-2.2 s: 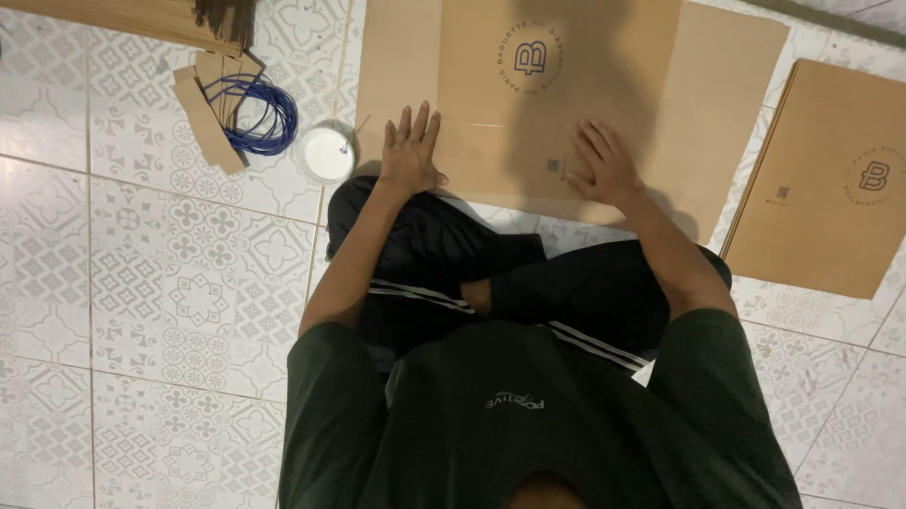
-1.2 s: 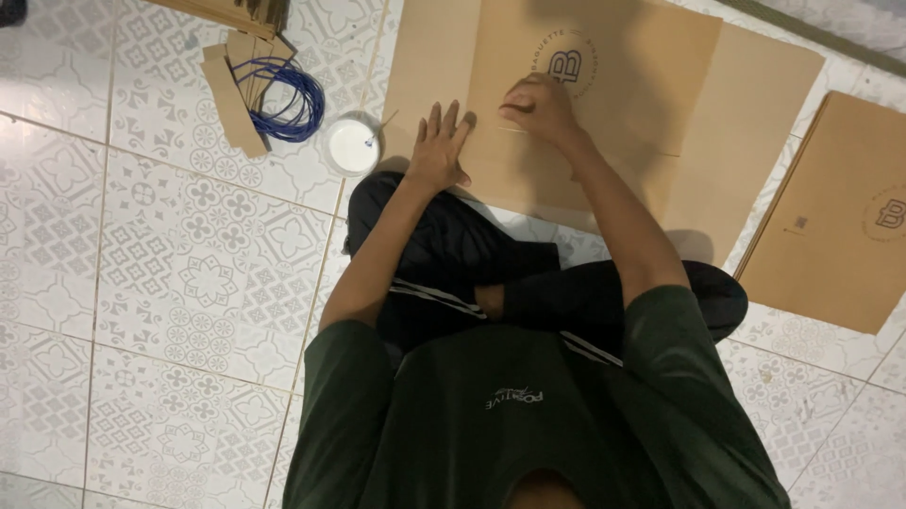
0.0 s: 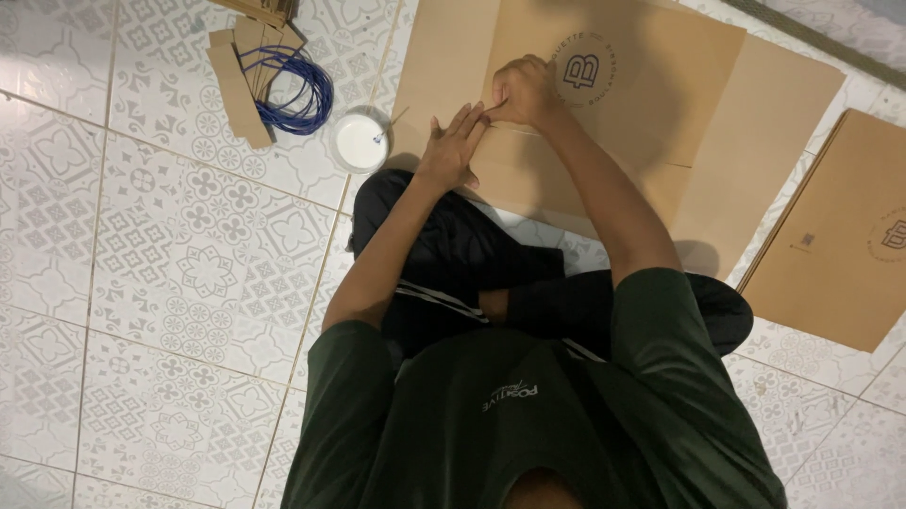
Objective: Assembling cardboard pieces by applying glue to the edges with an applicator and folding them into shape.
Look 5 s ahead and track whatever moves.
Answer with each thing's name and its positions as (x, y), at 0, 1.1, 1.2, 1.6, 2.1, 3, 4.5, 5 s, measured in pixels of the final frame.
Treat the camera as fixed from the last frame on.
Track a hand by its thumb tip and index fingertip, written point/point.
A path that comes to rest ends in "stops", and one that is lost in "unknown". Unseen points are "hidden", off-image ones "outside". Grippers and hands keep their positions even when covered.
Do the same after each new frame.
right hand: (492, 116)/(504, 101) (503, 129)/(516, 109) (508, 132)/(520, 108) (513, 130)/(533, 95) (520, 129)/(542, 89) (540, 131)/(556, 97) (578, 131)/(590, 98) (537, 152)/(521, 111)

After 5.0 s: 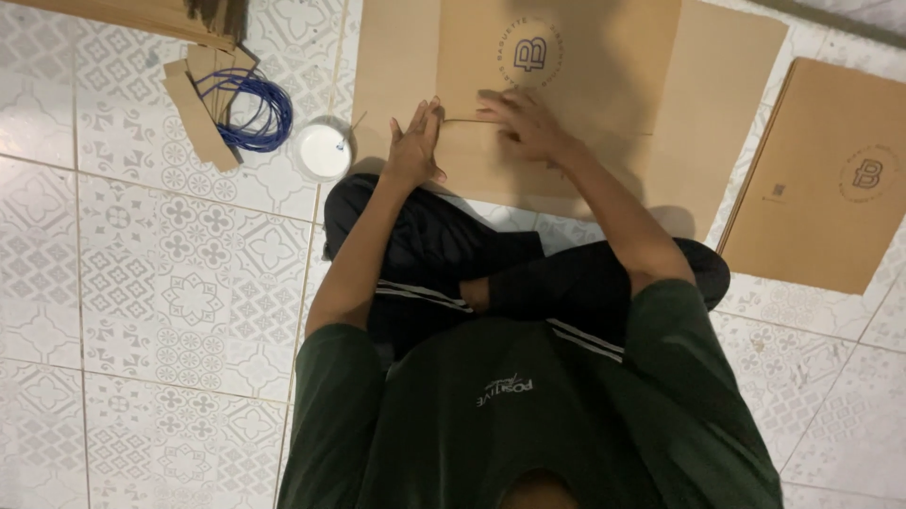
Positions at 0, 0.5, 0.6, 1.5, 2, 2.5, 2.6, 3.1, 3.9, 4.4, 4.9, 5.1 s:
right hand: (503, 135)/(481, 97) (562, 132)/(539, 115) (571, 131)/(553, 103) (655, 140)/(637, 117) (713, 132)/(684, 102) (587, 152)/(587, 131) (534, 184)/(540, 159) (524, 214)/(526, 159) (534, 184)/(528, 179) (440, 148)/(443, 144) (434, 160)/(435, 121) (455, 171)/(458, 123)

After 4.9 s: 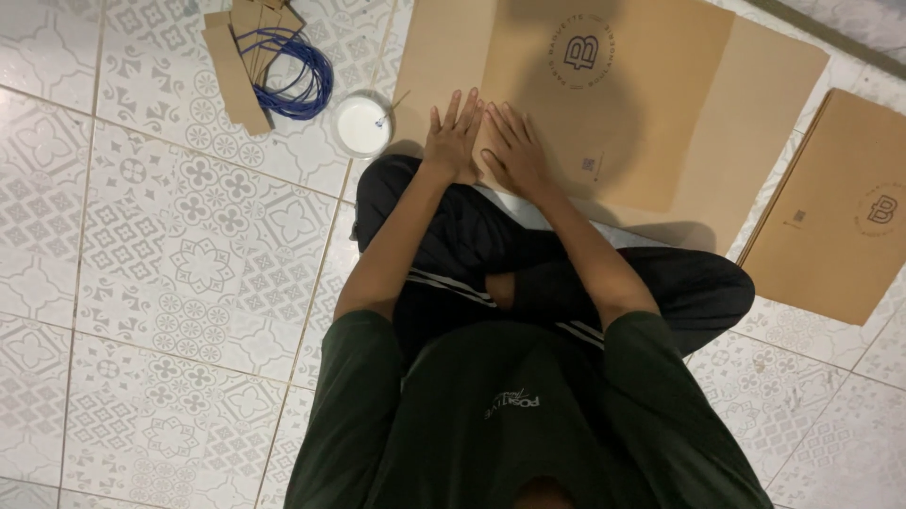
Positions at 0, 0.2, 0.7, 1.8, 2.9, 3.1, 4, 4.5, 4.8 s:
brown paper bag with blue logo: (595, 88) (595, 88) (595, 88) (595, 88) (595, 88) (595, 88) (562, 72) (569, 66) (569, 66)
left hand: (480, 176)/(478, 103) (481, 177)/(478, 101) (478, 178)/(483, 103) (476, 180)/(482, 101) (472, 185)/(478, 103) (474, 185)/(481, 103) (597, 180)/(611, 138) (517, 178)/(538, 123) (476, 176)/(488, 101)
right hand: (482, 153)/(488, 113) (502, 166)/(512, 117) (479, 173)/(481, 121) (597, 178)/(598, 133) (583, 151)/(569, 127) (628, 165)/(627, 133) (621, 156)/(625, 121) (589, 175)/(608, 128) (583, 178)/(607, 125)

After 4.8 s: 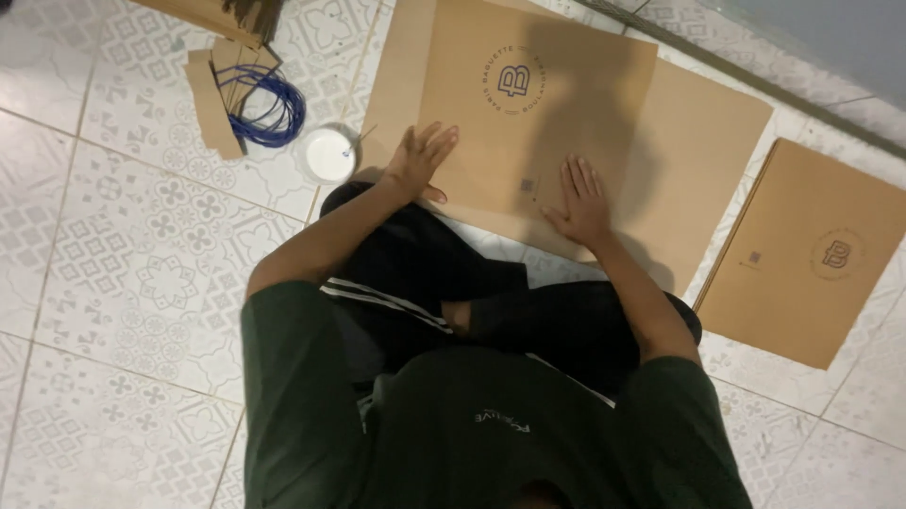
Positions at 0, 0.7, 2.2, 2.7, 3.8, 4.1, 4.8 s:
left hand: (444, 205)/(455, 138) (422, 196)/(431, 128) (423, 192)/(430, 123) (419, 184)/(422, 117) (410, 179)/(430, 124) (406, 173)/(430, 129) (416, 186)/(439, 132)
right hand: (540, 210)/(562, 163) (494, 193)/(500, 156) (426, 155)/(427, 123) (423, 53)/(439, 13) (426, 15)/outside (486, 33)/outside (505, 152)/(526, 117)

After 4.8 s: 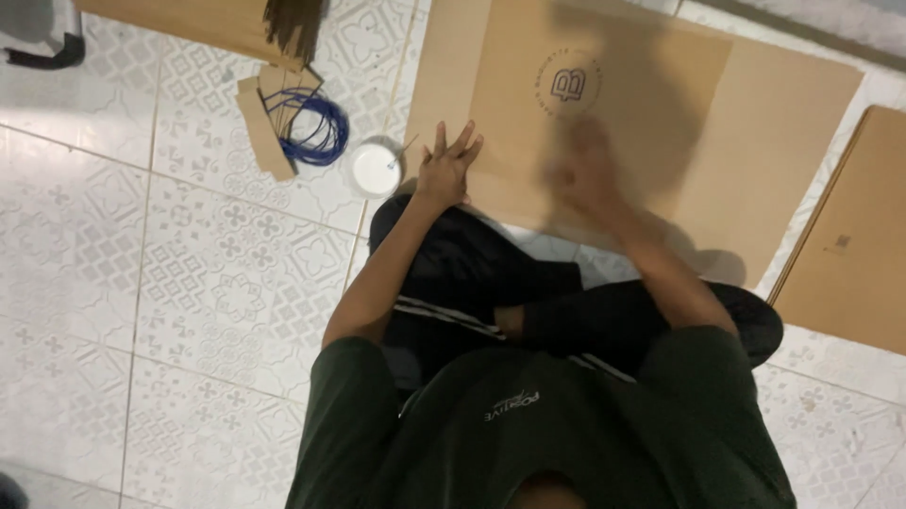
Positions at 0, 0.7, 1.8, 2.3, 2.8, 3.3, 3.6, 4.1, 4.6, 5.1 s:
brown paper bag with blue logo: (587, 122) (587, 122) (587, 122) (587, 122) (587, 122) (587, 122) (587, 122) (587, 122) (587, 122) (567, 130)
left hand: (462, 195)/(481, 140) (469, 210)/(478, 143) (526, 191)/(508, 134) (523, 192)/(500, 132) (509, 170)/(510, 133) (521, 184)/(494, 123) (524, 187)/(495, 123) (521, 184)/(503, 127) (501, 160)/(508, 130) (466, 146)/(477, 112)
right hand: (550, 155)/(571, 116) (535, 203)/(550, 156) (531, 205)/(532, 162) (509, 199)/(497, 162) (631, 226)/(630, 189) (536, 204)/(520, 177) (518, 203)/(503, 171) (625, 236)/(627, 190) (570, 216)/(568, 183) (660, 206)/(682, 166)

